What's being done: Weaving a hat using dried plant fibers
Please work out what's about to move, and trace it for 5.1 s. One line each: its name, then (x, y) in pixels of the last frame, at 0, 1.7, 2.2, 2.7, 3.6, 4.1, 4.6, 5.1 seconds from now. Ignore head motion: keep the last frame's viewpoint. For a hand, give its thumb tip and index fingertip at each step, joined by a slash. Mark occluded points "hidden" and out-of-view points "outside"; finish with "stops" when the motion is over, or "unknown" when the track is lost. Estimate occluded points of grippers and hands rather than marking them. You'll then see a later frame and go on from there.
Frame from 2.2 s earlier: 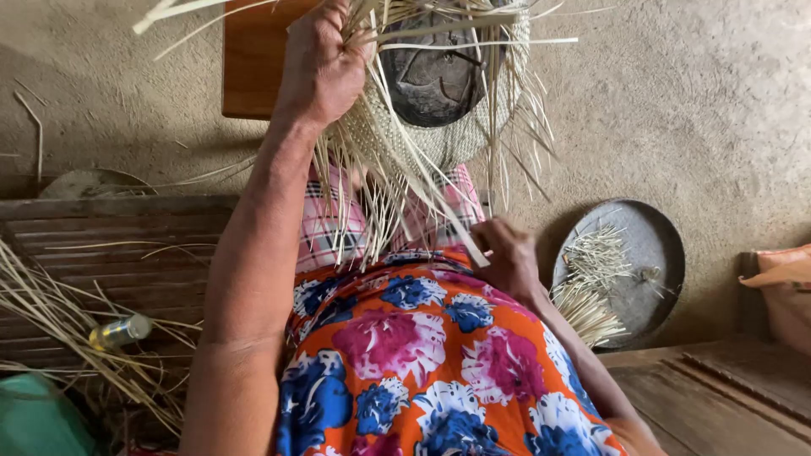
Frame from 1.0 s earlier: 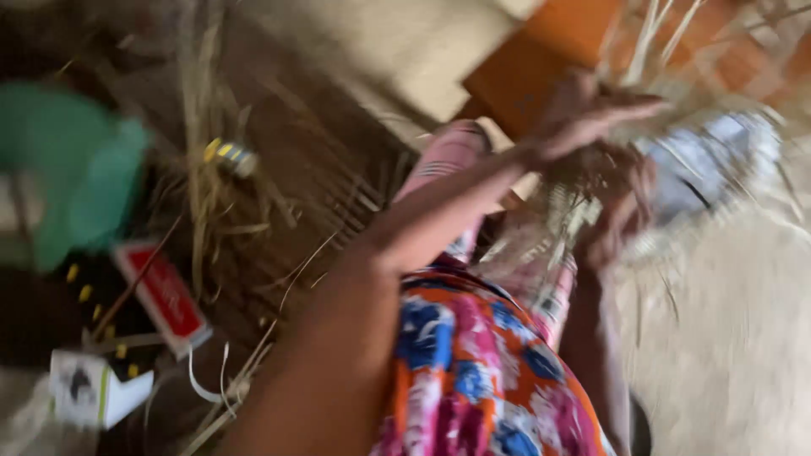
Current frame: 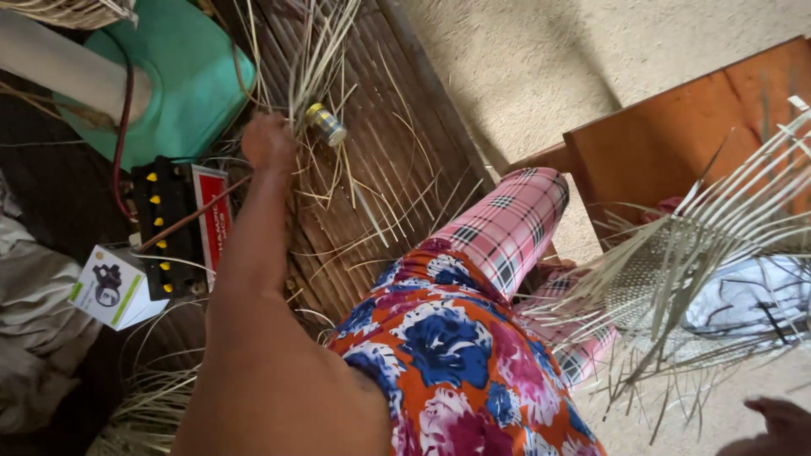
partly woven straw hat on a dark form: (710, 285) (710, 285) (710, 285) (710, 285) (710, 285) (712, 287) (717, 288) (728, 296)
long dried fiber strand: hidden (620, 292) (582, 197) (551, 118) (691, 244) outside outside outside
left hand: (287, 127)/(281, 126) (582, 238)/(588, 242) (507, 147)/(515, 155) (516, 113)/(518, 117) (659, 231)/(654, 242) (665, 207)/(629, 215) (652, 219)/(654, 229) (667, 233)/(663, 231)

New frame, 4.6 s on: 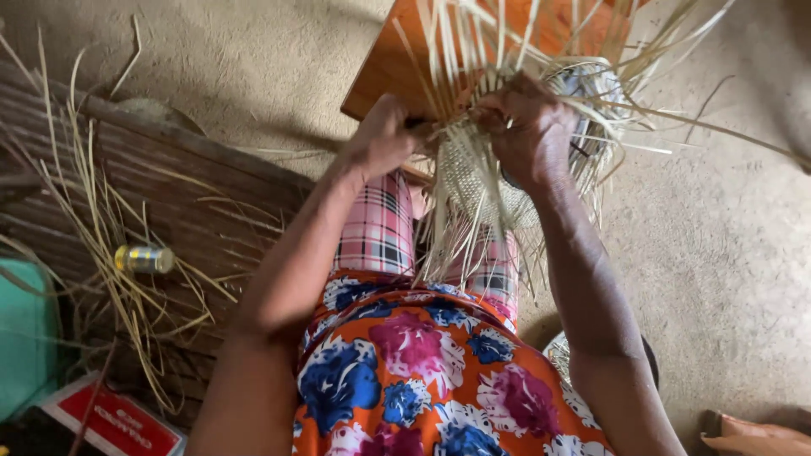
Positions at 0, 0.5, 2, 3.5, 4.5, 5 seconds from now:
partly woven straw hat on a dark form: (522, 146) (544, 141) (579, 147) (564, 146) stops
long dried fiber strand: (634, 111) (652, 100) hidden hidden hidden hidden
left hand: (432, 135)/(439, 141) (447, 140)/(443, 140) (451, 145)/(456, 133) (467, 125)/(466, 131) (473, 118)/(480, 118) (478, 113)/(489, 104)
right hand: (483, 97)/(482, 108) (512, 120)/(528, 128) (461, 113)/(449, 100) (485, 116)/(485, 122) (494, 118)/(497, 130) (495, 114)/(488, 118)

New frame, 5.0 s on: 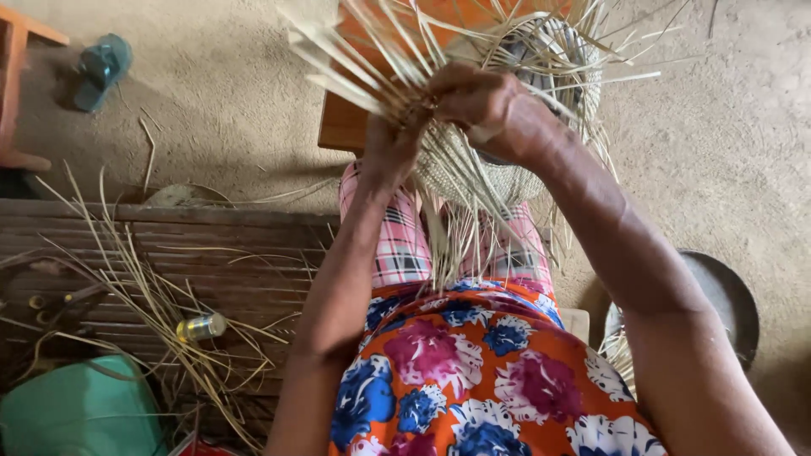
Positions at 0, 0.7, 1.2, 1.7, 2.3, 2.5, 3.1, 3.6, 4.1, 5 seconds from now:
left hand: (426, 108)/(435, 96) (428, 111)/(434, 112) (430, 104)/(432, 119) (423, 102)/(407, 119) (410, 115)/(430, 99) (421, 108)/(426, 97) (408, 98)/(404, 122) (435, 163)/(426, 167) (390, 146)/(386, 157) (406, 136)/(402, 145)
right hand: (437, 106)/(431, 113) (451, 73)/(441, 91) (456, 90)/(454, 103) (463, 169)/(457, 169) (526, 257)/(517, 253) (520, 254)/(518, 254) (668, 270)/(660, 252) (440, 160)/(447, 159) (454, 88)/(433, 96) (589, 14)/(599, 26)

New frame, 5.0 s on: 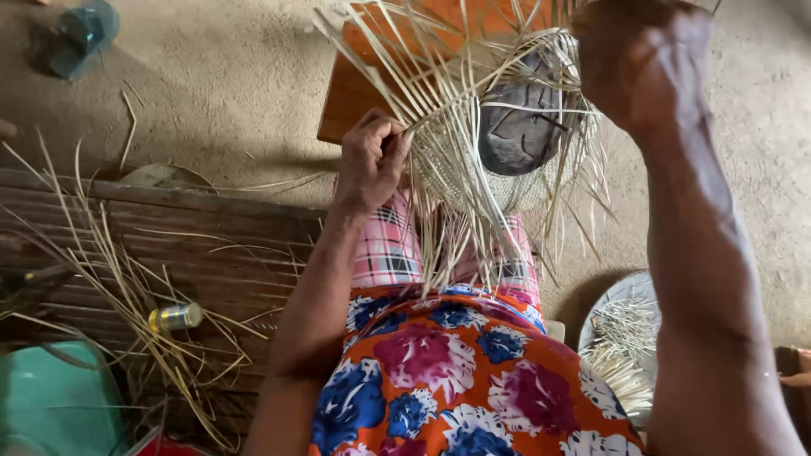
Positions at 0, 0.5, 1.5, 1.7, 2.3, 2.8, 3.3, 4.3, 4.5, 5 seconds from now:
left hand: (410, 134)/(406, 143) (415, 144)/(418, 135) (414, 146)/(416, 143) (414, 145)/(416, 143) (414, 140)/(417, 139) (407, 129)/(411, 142) (409, 126)/(416, 135) (421, 121)/(422, 126) (420, 121)/(421, 121) (425, 130)/(423, 139)
right hand: (602, 32)/(611, 45) (449, 125)/(477, 131) (450, 128)/(472, 123) (432, 134)/(434, 126) (427, 132)/(409, 130) (427, 127)/(429, 130) (445, 114)/(435, 128) (423, 90)/(436, 87) (449, 121)/(452, 131) (455, 166)/(472, 143)

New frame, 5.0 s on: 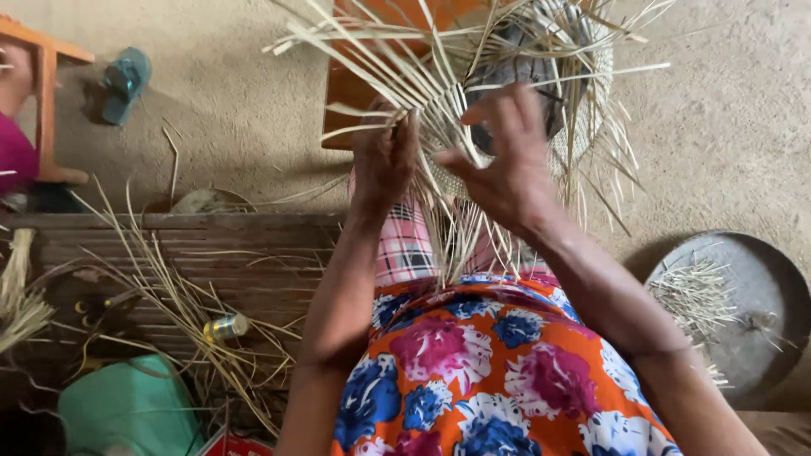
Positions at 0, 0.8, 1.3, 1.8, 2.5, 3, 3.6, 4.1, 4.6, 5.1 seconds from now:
partly woven straw hat on a dark form: (513, 95) (513, 98) (509, 101) (527, 96) (519, 113) (496, 116) (490, 106) (489, 103) (500, 96) (487, 107)
left hand: (413, 121)/(415, 129) (453, 96)/(440, 109) (460, 81)/(455, 43) (453, 84)/(431, 82) (469, 91)/(461, 63) (383, 130)/(356, 72) (395, 129)/(377, 151) (393, 120)/(387, 135) (389, 116)/(377, 137) (389, 123)/(385, 140)
right hand: (437, 156)/(455, 129) (517, 75)/(513, 88) (465, 5)/outside (475, 57)/(477, 68) (383, 129)/(394, 98) (380, 185)/(365, 181) (534, 72)/(551, 81) (519, 62)/(518, 98) (510, 72)/(520, 98) (484, 119)/(524, 58)

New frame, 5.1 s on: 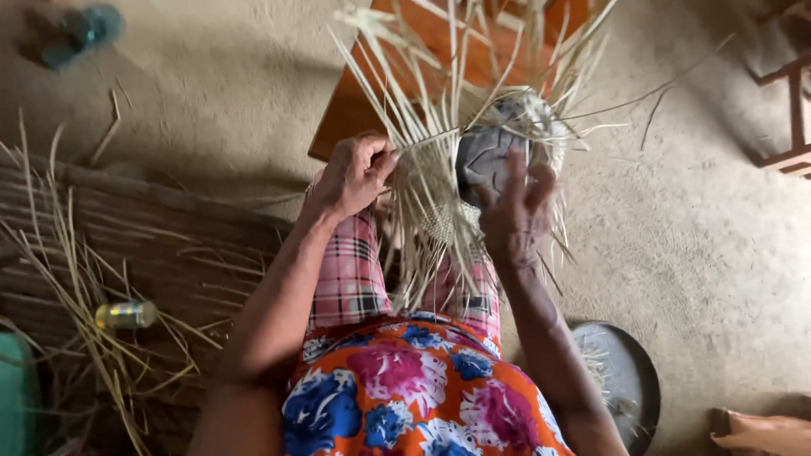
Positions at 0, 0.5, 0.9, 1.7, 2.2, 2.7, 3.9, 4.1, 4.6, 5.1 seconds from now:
left hand: (395, 159)/(386, 171) (390, 168)/(390, 175) (391, 169)/(394, 171) (397, 172)/(399, 171) (406, 157)/(410, 163) (402, 166)/(407, 146) (408, 158)/(408, 149) (408, 158)/(406, 172) (405, 145)/(407, 142) (424, 150)/(425, 145)
right hand: (475, 180)/(520, 143) (528, 132)/(489, 128) (466, 161)/(490, 148) (404, 162)/(404, 165) (406, 165)/(412, 165) (405, 126)/(401, 137) (421, 138)/(414, 136) (419, 168)/(420, 165) (430, 148)/(435, 141) (437, 124)/(456, 127)

